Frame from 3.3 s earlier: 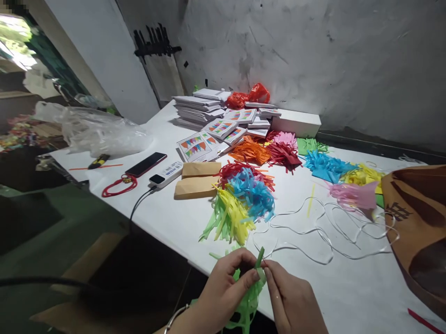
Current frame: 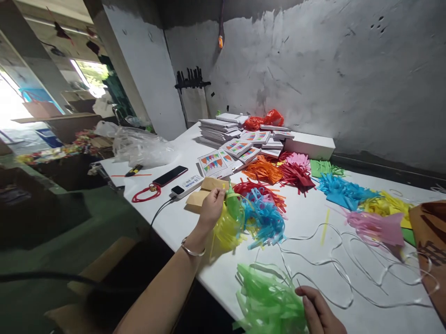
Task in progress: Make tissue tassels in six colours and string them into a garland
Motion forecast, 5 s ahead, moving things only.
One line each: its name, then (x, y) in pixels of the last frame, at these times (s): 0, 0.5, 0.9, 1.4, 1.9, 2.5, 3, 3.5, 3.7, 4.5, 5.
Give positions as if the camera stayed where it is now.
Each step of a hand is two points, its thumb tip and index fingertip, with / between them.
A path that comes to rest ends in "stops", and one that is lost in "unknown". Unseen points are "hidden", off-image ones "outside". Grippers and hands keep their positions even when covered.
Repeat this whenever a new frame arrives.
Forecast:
yellow tissue tassel: (226, 227) (212, 207) (270, 321) (280, 329) outside (304, 310) (303, 317) (288, 268) stops
pink tissue tassel: hidden hidden hidden hidden hidden hidden hidden hidden (267, 204) (283, 219) (275, 248)
blue tissue tassel: (265, 219) (265, 219) (265, 219) (265, 219) (265, 219) (265, 219) (265, 219) (263, 212) (260, 215) (236, 218) (251, 222)
white string with needle: hidden hidden hidden (351, 260) (348, 261) (348, 261) (348, 258) (350, 252) (347, 242) (359, 242) (359, 253)
left hand: (225, 191)/(227, 195) (206, 186)/(211, 184) (285, 268)/(287, 265) (299, 279)/(294, 281) (297, 298)/(299, 302) (290, 310)/(303, 317) (292, 321)/(300, 326) (273, 223)/(281, 209) (258, 219)/(265, 227) (238, 217)/(243, 210) (277, 230)/(279, 233)

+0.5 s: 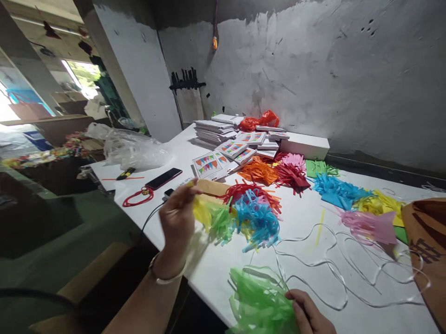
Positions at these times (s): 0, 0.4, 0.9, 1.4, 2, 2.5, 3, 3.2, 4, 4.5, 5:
yellow tissue tassel: (202, 212) (262, 329) outside outside (298, 315) (297, 322) (282, 271) stops
pink tissue tassel: hidden hidden hidden hidden hidden hidden hidden (262, 206) (277, 221) (268, 251) (224, 239)
blue tissue tassel: (256, 221) (256, 221) (256, 221) (256, 221) (256, 221) (256, 221) (258, 214) (255, 217) (229, 222) (243, 225) (243, 225)
white string with needle: hidden hidden (344, 262) (342, 262) (342, 263) (342, 260) (344, 253) (341, 244) (352, 243) (352, 254) (350, 255)
left hand: (196, 190)/(202, 188) (278, 273)/(281, 269) (292, 283)/(287, 285) (290, 303)/(293, 307) (284, 316)/(297, 323) (286, 326)/(294, 331) (268, 225)/(276, 210) (252, 221)/(260, 229) (231, 220)/(237, 212) (270, 232)/(272, 236) (216, 221)/(223, 221)

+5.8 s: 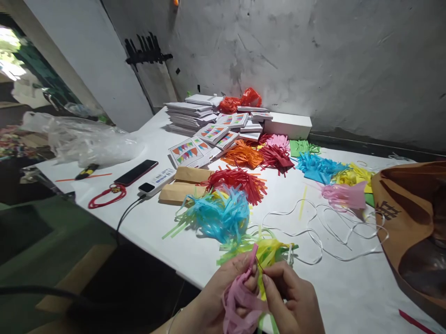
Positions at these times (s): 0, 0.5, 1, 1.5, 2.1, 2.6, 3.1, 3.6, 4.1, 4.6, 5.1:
green tissue tassel: (238, 249) (238, 249) (238, 249) (238, 249) (238, 249) (238, 249) (238, 249) (260, 243) (267, 239) stops
pink tissue tassel: (240, 302) (245, 300) (247, 306) (248, 308) (249, 292) (245, 289) (241, 293) (222, 259) (236, 321) stops
red tissue tassel: (233, 181) (233, 181) (233, 181) (233, 181) (233, 181) (233, 181) (233, 181) (231, 181) (230, 181) (249, 221) (254, 257)
left hand: (252, 254)/(255, 268) (253, 257)/(254, 267) (265, 270)/(256, 282) (264, 274)/(255, 287) (260, 269)/(258, 281) (260, 262)/(258, 273) (261, 278)/(262, 284) (262, 299)/(274, 286) (219, 160)/(216, 158) (253, 226)/(252, 225) (259, 271)/(263, 265)
right hand: (262, 277)/(257, 287) (264, 275)/(263, 290) (265, 275)/(265, 285) (262, 272)/(257, 280) (261, 259)/(263, 269) (261, 267)/(261, 248) (263, 270)/(265, 271) (319, 235)/(317, 239) unknown

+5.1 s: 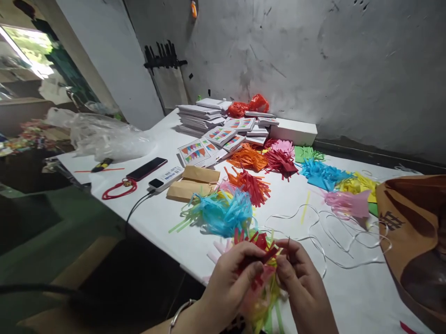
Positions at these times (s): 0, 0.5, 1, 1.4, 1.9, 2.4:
red tissue tassel: (256, 255) (256, 284) (256, 280) (255, 279) (258, 273) (253, 277)
left hand: (261, 266)/(266, 261) (262, 257)/(259, 254) (260, 259)/(258, 255) (258, 258)/(256, 254) (257, 271)/(266, 273) (259, 276)/(262, 275)
right hand: (279, 255)/(272, 251) (274, 273)/(263, 264) (273, 269)/(260, 269) (272, 270)/(261, 271) (269, 271)/(264, 253) (265, 274)/(258, 264)

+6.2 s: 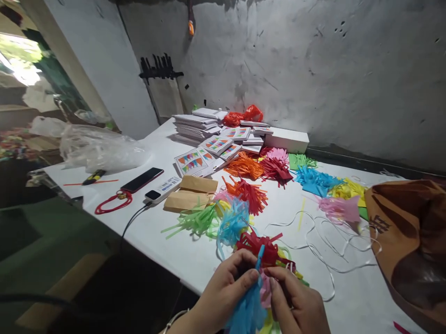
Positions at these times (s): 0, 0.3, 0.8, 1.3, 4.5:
blue tissue tassel: (248, 306) (250, 304) (252, 303) (252, 307) (376, 302)
white string with needle: (324, 243) (326, 242) (326, 241) (326, 240) (313, 224)
left hand: (260, 272)/(258, 271) (262, 270)/(261, 271) (265, 272)/(264, 273) (265, 282)/(269, 282) unknown
right hand: (271, 281)/(262, 276) (278, 281)/(267, 275) (280, 283)/(269, 275) (275, 288)/(264, 282) (318, 271)/(307, 269)

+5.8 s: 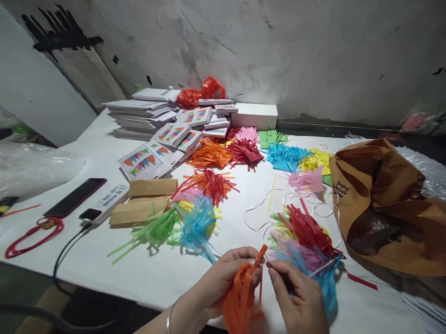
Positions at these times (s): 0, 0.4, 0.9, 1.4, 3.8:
green tissue tassel: (282, 225) (282, 225) (282, 225) (282, 225) (300, 229)
red tissue tassel: (308, 229) (308, 229) (308, 229) (308, 229) (265, 224)
blue tissue tassel: (324, 283) (324, 283) (324, 283) (324, 283) (291, 302)
orange tissue tassel: (240, 297) (240, 300) (236, 302) (238, 303) (245, 260)
left hand: (258, 262)/(260, 264) (258, 260)/(256, 267) (256, 264)/(253, 269) (256, 265)/(252, 269) (301, 274)/(309, 249)
right hand: (271, 272)/(264, 270) (271, 275)/(262, 272) (270, 275)/(266, 281) (271, 275)/(264, 281) unknown

